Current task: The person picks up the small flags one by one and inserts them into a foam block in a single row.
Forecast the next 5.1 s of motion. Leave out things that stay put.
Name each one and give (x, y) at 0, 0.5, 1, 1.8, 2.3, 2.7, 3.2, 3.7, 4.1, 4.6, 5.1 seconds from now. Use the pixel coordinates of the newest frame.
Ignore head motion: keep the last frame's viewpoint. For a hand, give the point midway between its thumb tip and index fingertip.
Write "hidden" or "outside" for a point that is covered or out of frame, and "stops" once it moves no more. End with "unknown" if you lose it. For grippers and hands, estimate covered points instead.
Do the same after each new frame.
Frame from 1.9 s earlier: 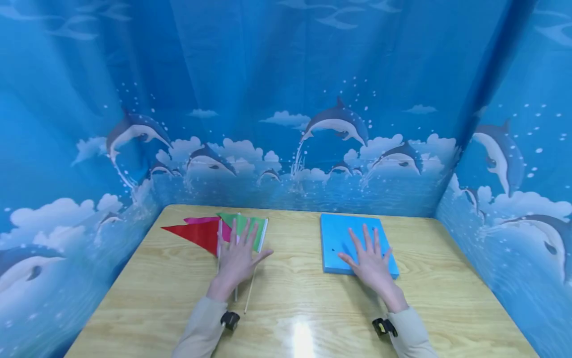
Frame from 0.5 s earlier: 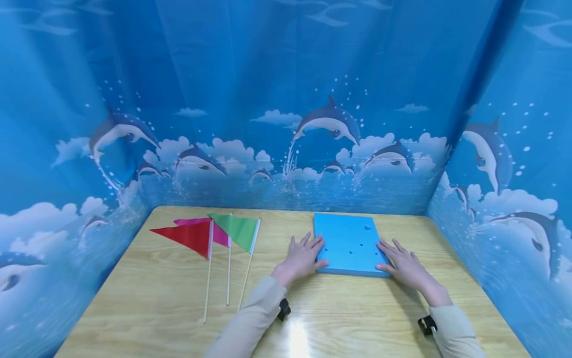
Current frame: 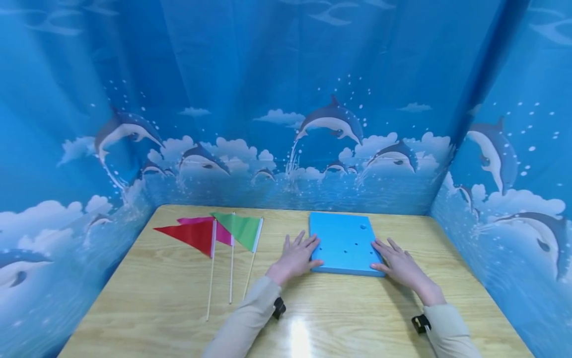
blue foam block: (344, 243) (329, 243) (316, 243) (303, 251) (300, 258) stops
green flag: (248, 232) (248, 232) (248, 232) (248, 232) (248, 232) (248, 232) (248, 232) (248, 232) (248, 231) (245, 226) (249, 214)
left hand: (321, 251) (306, 251) (291, 252) unknown
right hand: (370, 255) (356, 254) (343, 253) (333, 262) (331, 272) (331, 270) unknown

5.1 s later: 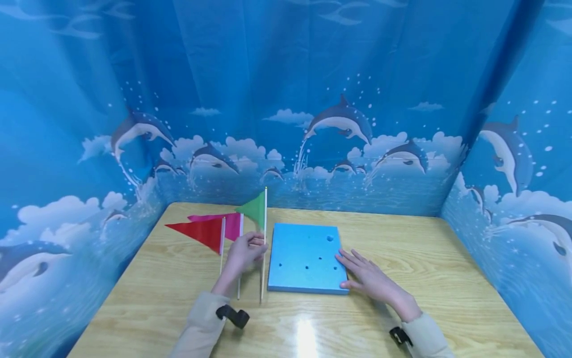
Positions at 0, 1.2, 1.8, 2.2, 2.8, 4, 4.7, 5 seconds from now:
green flag: (257, 212) (322, 188) (332, 196) (333, 201) stops
left hand: (265, 242) (334, 223) (340, 230) (340, 235) (341, 235) (288, 223) (239, 239) (238, 251)

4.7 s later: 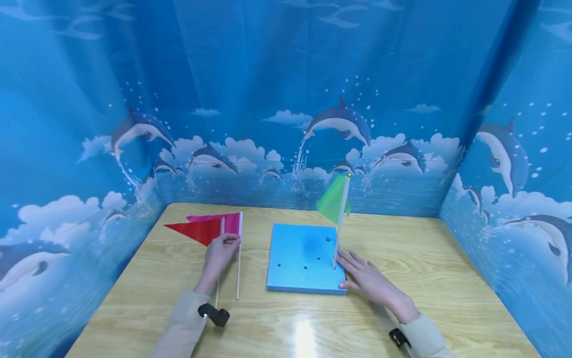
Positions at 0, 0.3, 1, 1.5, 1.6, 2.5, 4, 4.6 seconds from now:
pink flag: (231, 225) (231, 226) (239, 225) (244, 211) (246, 205) (281, 182) (303, 201) (304, 201)
left hand: (238, 239) (237, 251) (237, 255) (244, 243) (247, 240) (290, 220) (310, 238) (295, 230)

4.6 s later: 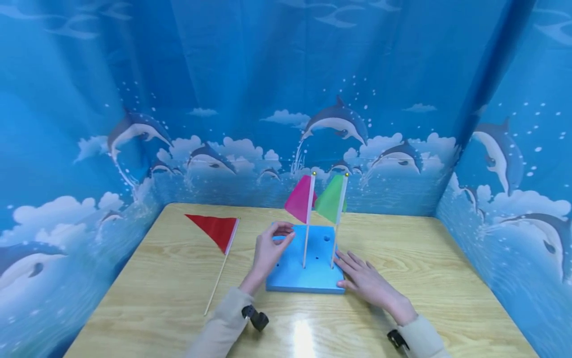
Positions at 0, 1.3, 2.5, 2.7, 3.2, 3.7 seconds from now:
red flag: (222, 231) (222, 230) (235, 204) (238, 194) (250, 183) (264, 188)
left hand: (293, 230) (223, 264) (237, 237) (247, 228) (267, 218) (276, 222)

